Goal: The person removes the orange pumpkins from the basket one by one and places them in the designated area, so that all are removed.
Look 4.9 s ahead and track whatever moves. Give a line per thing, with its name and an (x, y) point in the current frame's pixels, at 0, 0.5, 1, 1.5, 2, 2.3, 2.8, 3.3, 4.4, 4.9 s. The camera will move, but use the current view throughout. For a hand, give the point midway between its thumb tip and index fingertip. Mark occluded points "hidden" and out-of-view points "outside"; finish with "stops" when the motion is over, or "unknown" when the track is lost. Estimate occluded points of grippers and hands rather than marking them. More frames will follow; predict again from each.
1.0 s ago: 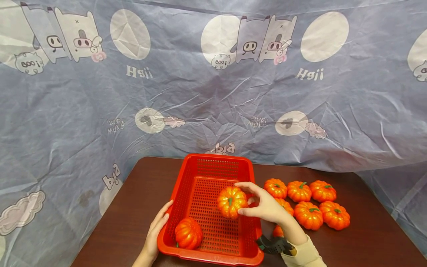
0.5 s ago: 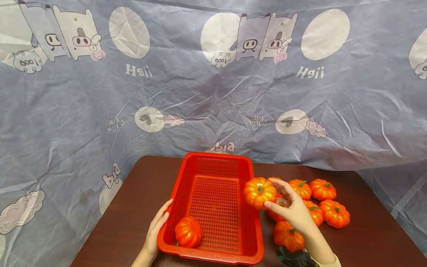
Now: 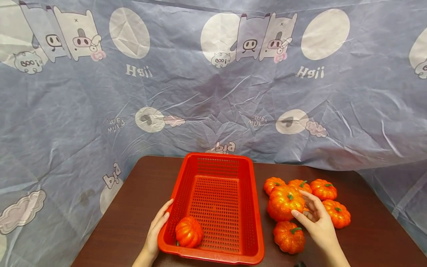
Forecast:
orange toy pumpkin: (287, 201) (312, 215) (321, 226) (323, 236) (321, 243) stops
right hand: (302, 200) (326, 217) (337, 230) (336, 237) (333, 243) (333, 241) (316, 203) (275, 180) (199, 196) (193, 209)

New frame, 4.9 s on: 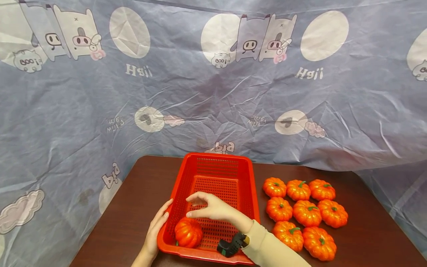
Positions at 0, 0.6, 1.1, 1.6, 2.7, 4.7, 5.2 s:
orange toy pumpkin: (188, 232) (188, 232) (192, 231) (196, 223) (232, 197) hidden hidden
right hand: (192, 209) (191, 225) (197, 231) (199, 223) (238, 196) unknown

